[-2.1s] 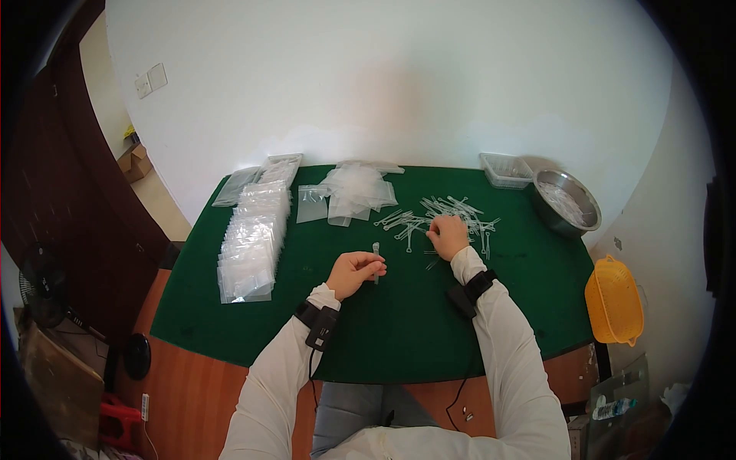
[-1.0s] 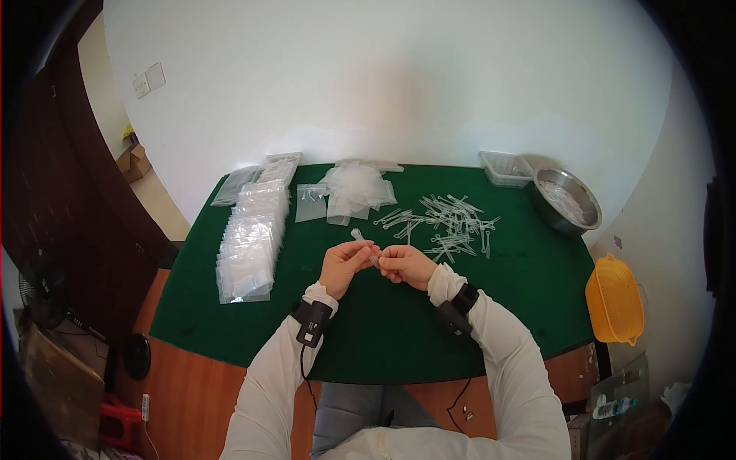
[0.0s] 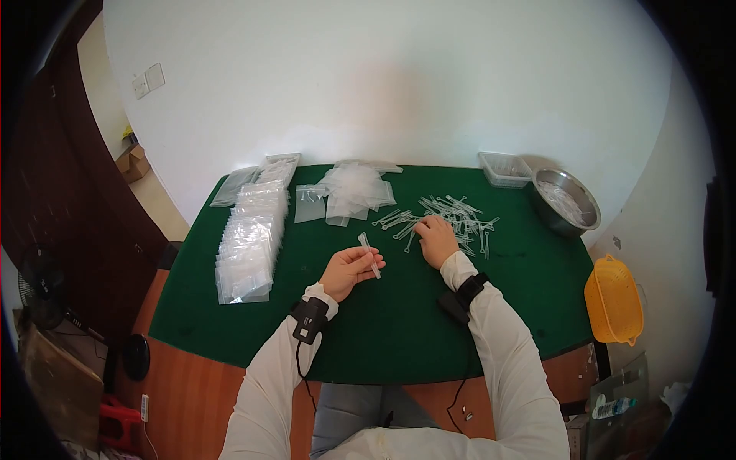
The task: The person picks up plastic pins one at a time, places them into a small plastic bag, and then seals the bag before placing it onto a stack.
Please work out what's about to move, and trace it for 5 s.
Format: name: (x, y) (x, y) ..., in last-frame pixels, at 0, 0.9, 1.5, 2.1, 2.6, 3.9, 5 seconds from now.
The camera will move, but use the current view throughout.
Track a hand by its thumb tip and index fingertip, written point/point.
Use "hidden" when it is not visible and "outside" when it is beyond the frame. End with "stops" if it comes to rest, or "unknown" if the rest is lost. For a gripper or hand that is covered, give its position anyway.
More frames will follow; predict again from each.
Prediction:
right hand: (427, 239)/(417, 232) (433, 237)/(430, 234) (437, 240)/(436, 238) (432, 239)/(432, 233) (437, 235)/(440, 231) (379, 260)/(382, 264) (409, 222)/(408, 217)

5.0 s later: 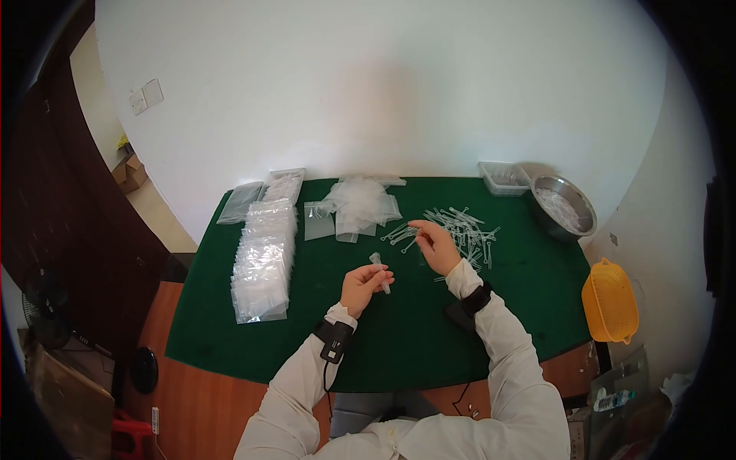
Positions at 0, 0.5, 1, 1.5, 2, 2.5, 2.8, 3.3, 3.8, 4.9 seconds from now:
bundle of clear plastic pins: (381, 273) (384, 269) (386, 272) (394, 281) (399, 287) (397, 286) (397, 285) (398, 285) (398, 284) (386, 276)
clear plastic pin: hidden hidden hidden (447, 266) (447, 266) (447, 266) (447, 266) (447, 266) hidden (403, 276)
left hand: (383, 273)/(386, 267) (386, 275)/(389, 269) (388, 276)/(392, 271) (395, 282)/(401, 279) (399, 288)/(406, 285) (399, 286)/(405, 282) (398, 286)/(404, 282) (400, 287)/(405, 282) (399, 290)/(399, 283) (391, 279)/(393, 272)
right hand: (418, 240)/(417, 235) (404, 268)/(404, 270) (394, 277)/(396, 283) (399, 279)/(400, 275) (400, 278)/(401, 279) (402, 276)/(402, 276) (401, 277)/(402, 277) (401, 277)/(402, 279) (422, 267)/(424, 263) (422, 258)/(421, 259)

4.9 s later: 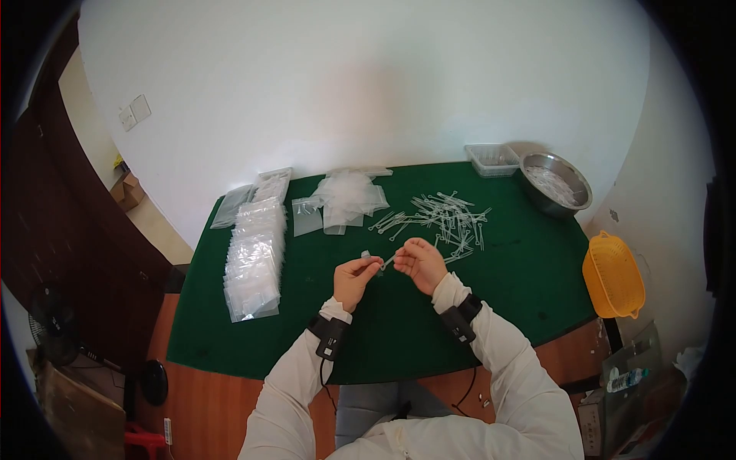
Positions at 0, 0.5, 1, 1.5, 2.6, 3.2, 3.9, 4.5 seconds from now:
clear plastic pin: (389, 261) (373, 284) (373, 276) (369, 251) hidden (380, 244) hidden hidden
right hand: (407, 242)/(406, 243) (387, 269)/(386, 270) (386, 269)/(387, 271) (385, 265)/(389, 272) (384, 266)/(388, 273) (389, 263)/(397, 267) (384, 274)/(388, 281) (434, 245)/(441, 246)

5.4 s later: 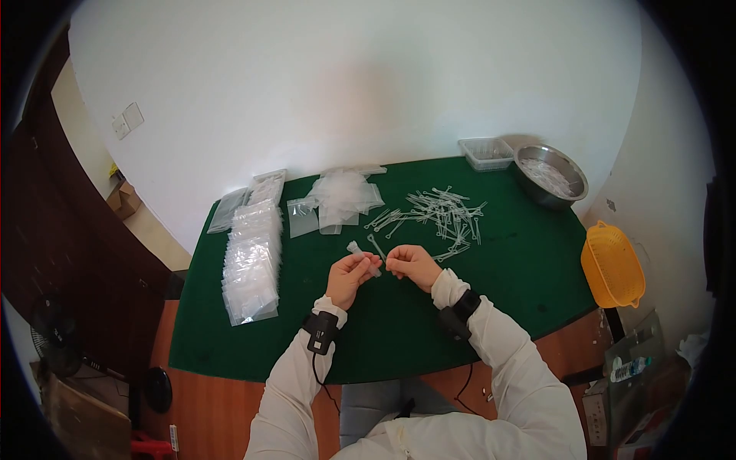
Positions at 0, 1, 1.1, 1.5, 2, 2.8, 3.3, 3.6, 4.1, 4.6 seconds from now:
bundle of clear plastic pins: (365, 259) (373, 262) (372, 260) (368, 258) (371, 261) (381, 263) stops
left hand: (366, 260)/(373, 257) (376, 265)/(381, 259) (374, 264)/(378, 258) (370, 260)/(375, 256) (374, 264)/(379, 259) (382, 274)/(386, 268) (385, 278)/(388, 271) (381, 272)/(383, 264) (386, 277)/(391, 272) (386, 277)/(392, 272)
right hand: (388, 262)/(388, 263) (382, 268)/(384, 271) (382, 268)/(383, 272) (383, 267)/(384, 272) (384, 273)/(387, 278) (381, 269)/(384, 260) (379, 268)/(381, 258) (363, 277)/(361, 271) (378, 257)/(374, 255) (385, 253)/(383, 253)

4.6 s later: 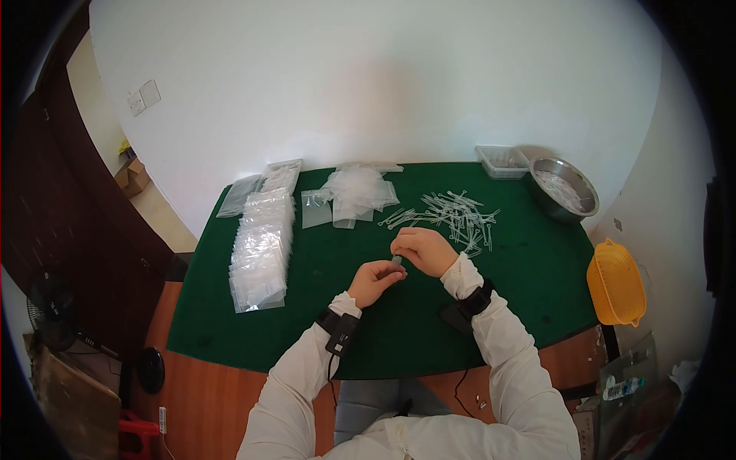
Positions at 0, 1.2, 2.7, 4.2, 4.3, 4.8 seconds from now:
bundle of clear plastic pins: (398, 264) (391, 277) (360, 247) (388, 272) (388, 276) (392, 285)
small clear zip bag: hidden hidden (377, 194) (405, 281) stops
left hand: (399, 276)/(404, 271) (395, 279)/(402, 275) (364, 247)/(368, 242) (389, 269)/(395, 265) (391, 272)/(397, 268) (395, 285)/(402, 281)
right hand: (401, 251)/(399, 251) (393, 270)/(392, 265) (394, 208)/(386, 204) (384, 252)/(384, 245) (384, 256)/(385, 251) (395, 261)/(393, 261)

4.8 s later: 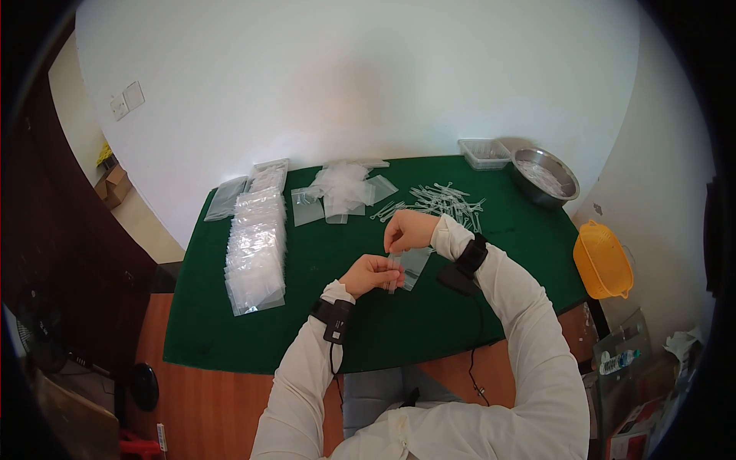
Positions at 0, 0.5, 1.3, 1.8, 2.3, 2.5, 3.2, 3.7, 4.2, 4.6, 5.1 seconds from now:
bundle of clear plastic pins: (393, 274) (392, 271) (364, 244) (350, 243) (350, 242) (347, 236) (340, 242) (343, 238) (364, 240) (367, 240) (369, 242)
small clear zip bag: (409, 267) (410, 266) (397, 275) (400, 273) (402, 270) (388, 271) (381, 276) (383, 287) (388, 283) (393, 282) (394, 279)
left hand: (396, 273)/(402, 269) (393, 272)/(401, 271) (362, 240)/(369, 246) (345, 234)/(354, 237) (345, 234)/(354, 236) (339, 228)/(349, 230) (334, 234)/(344, 234) (337, 231)/(349, 231) (362, 232)/(374, 238) (367, 233)/(377, 238) (370, 237)/(379, 238)
right hand: (395, 249)/(392, 250) (400, 249)/(395, 252) (416, 280)/(381, 265) (414, 286)/(385, 260) (406, 259)/(395, 247) (394, 250)/(387, 240) (380, 262)/(373, 252) (385, 273)/(377, 270) (389, 264)/(382, 261) (390, 266)/(383, 263) (389, 259)/(384, 259)

